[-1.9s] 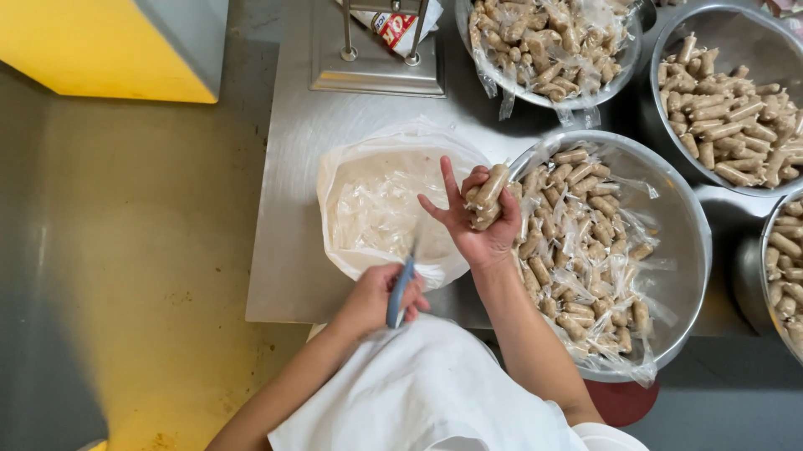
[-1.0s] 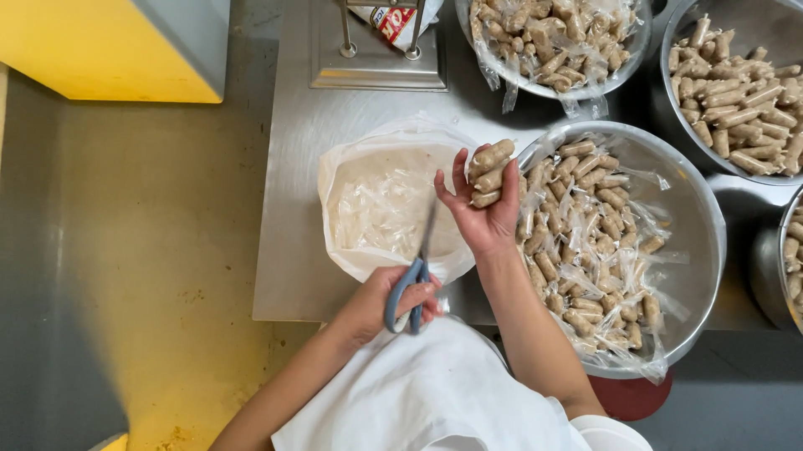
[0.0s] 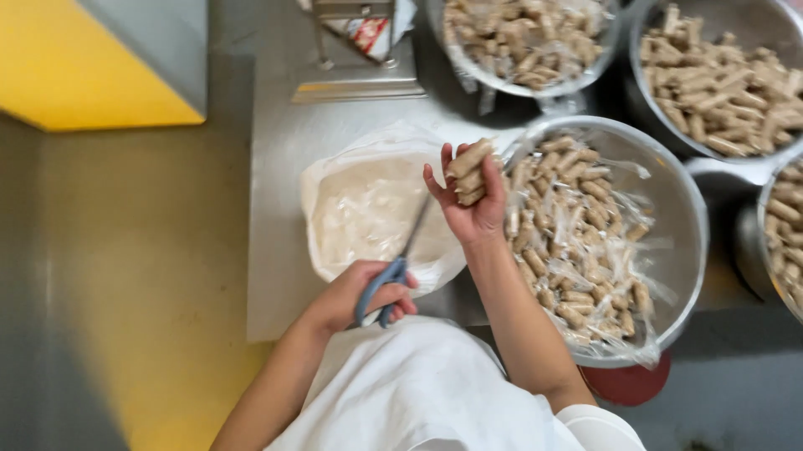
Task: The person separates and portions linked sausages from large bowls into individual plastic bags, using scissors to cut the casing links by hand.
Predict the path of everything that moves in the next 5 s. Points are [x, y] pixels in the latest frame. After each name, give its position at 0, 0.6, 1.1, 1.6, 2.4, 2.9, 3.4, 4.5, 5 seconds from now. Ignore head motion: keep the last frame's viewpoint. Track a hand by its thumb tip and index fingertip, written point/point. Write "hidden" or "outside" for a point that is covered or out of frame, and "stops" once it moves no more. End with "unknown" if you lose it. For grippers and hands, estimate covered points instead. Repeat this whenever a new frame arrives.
blue-handled scissors: [400, 263] [375, 215] [417, 195] [417, 200] [423, 215] [422, 216] [436, 213] [414, 222] [432, 243]
bunch of sausages: [472, 172] outside hidden hidden hidden hidden hidden hidden hidden
bunch of sausages: hidden hidden hidden hidden hidden [615, 193] [601, 207] [582, 170] [570, 173]
left hand: [409, 293]/[413, 290] [394, 241]/[391, 234] [437, 217]/[428, 207] [438, 220]/[430, 211] [443, 237]/[431, 226] [442, 237]/[429, 225] [457, 237]/[443, 219] [434, 247]/[420, 231] [431, 279]/[421, 250]
right hand: [490, 155]/[473, 151] outside [595, 215]/[600, 208] [593, 222]/[579, 212] [597, 228]/[591, 219] [614, 203]/[623, 198] [587, 226]/[598, 206] [572, 179]/[573, 166] [548, 195]/[558, 173]

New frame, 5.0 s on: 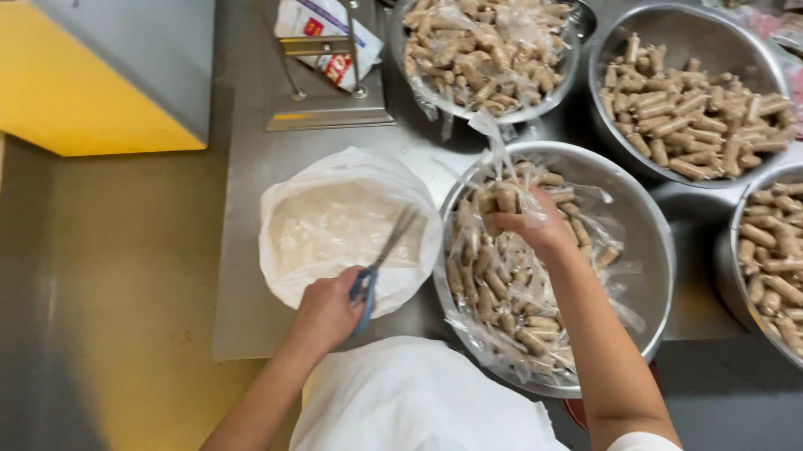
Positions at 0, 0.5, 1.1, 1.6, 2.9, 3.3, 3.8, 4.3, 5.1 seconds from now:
blue-handled scissors: [374, 268] [339, 286] [325, 294] [319, 295] [332, 302] [315, 297] [348, 311] [347, 306] [344, 299]
bunch of sausages: [508, 199] [400, 226] [394, 235] [391, 235] [381, 246] [386, 234] [410, 198] [412, 202] [405, 207]
left hand: [370, 304]/[364, 275] [338, 318]/[334, 299] [325, 326]/[326, 325] [319, 328]/[319, 328] [326, 336]/[327, 333] [311, 332]/[322, 324] [355, 340]/[358, 348] [353, 330]/[358, 341] [353, 322]/[359, 333]
right hand: [488, 221]/[499, 200] [389, 258]/[399, 227] [388, 262]/[397, 233] [393, 257]/[390, 228] [381, 238]/[378, 239] [385, 232]/[380, 221] [406, 188]/[402, 176] [407, 193]/[405, 179] [404, 198]/[400, 188]

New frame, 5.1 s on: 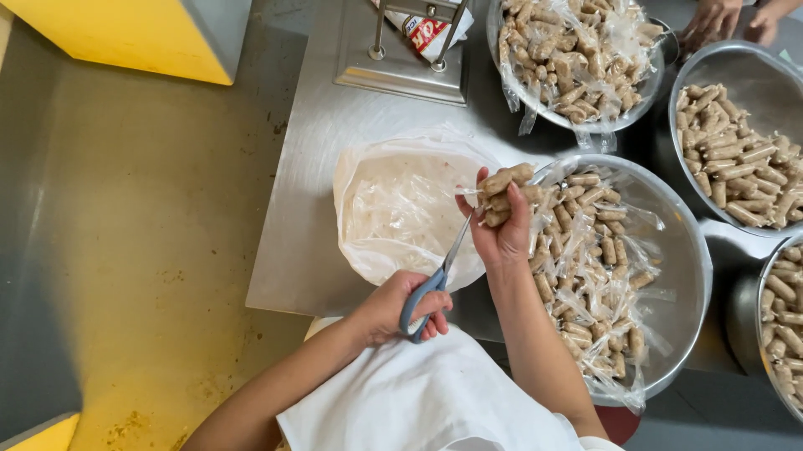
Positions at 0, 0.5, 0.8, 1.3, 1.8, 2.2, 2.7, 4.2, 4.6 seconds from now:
blue-handled scissors: [443, 272] [448, 278] [444, 269] [432, 270] [431, 272] [397, 242] [435, 174] [373, 95] [390, 85]
bunch of sausages: [507, 193] [508, 192] [499, 198] [497, 205] [513, 211] [782, 292] hidden hidden hidden
white plastic bag of casing scraps: [413, 209] [413, 209] [413, 209] [413, 209] [413, 209] [413, 209] [419, 203] [416, 210] [429, 206]
left hand: [453, 296]/[450, 307] [454, 307]/[452, 316] [455, 291]/[453, 303] [446, 291]/[445, 303] [439, 292]/[437, 303] [404, 265]/[408, 271] [447, 194]/[432, 177] [388, 126]/[382, 117] [405, 122]/[390, 87]
right hand: [512, 183]/[503, 172] [509, 184]/[505, 171] [504, 187]/[497, 179] [497, 193]/[497, 194] [517, 204]/[523, 203] outside [500, 248]/[488, 222] [436, 277]/[431, 267] [516, 208]/[524, 192]

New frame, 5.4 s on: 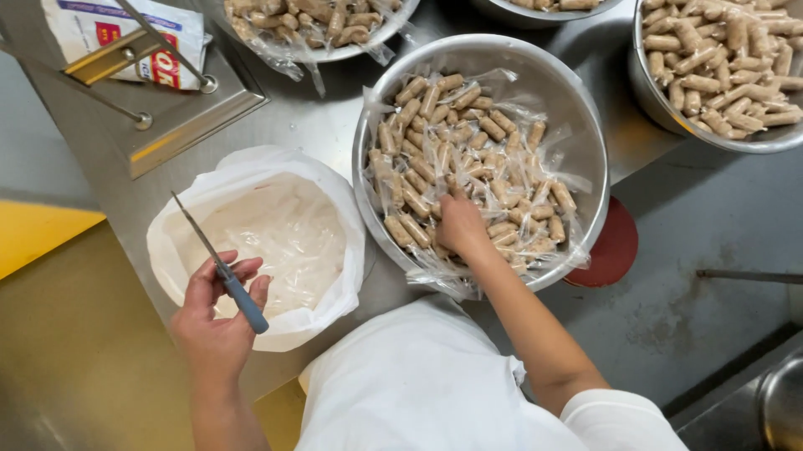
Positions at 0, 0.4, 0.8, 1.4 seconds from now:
blue-handled scissors: [222, 268] [394, 228] [471, 198] [472, 261]
bunch of sausages: [453, 190] [480, 192] [504, 187] [550, 136]
left hand: [261, 277]/[231, 255] [422, 247]/[397, 216] [486, 224]/[464, 195] [494, 281]/[496, 256]
right hand: [448, 224]/[443, 209] [468, 194]/[457, 177] [488, 195]/[475, 169] [564, 108]/[534, 107]

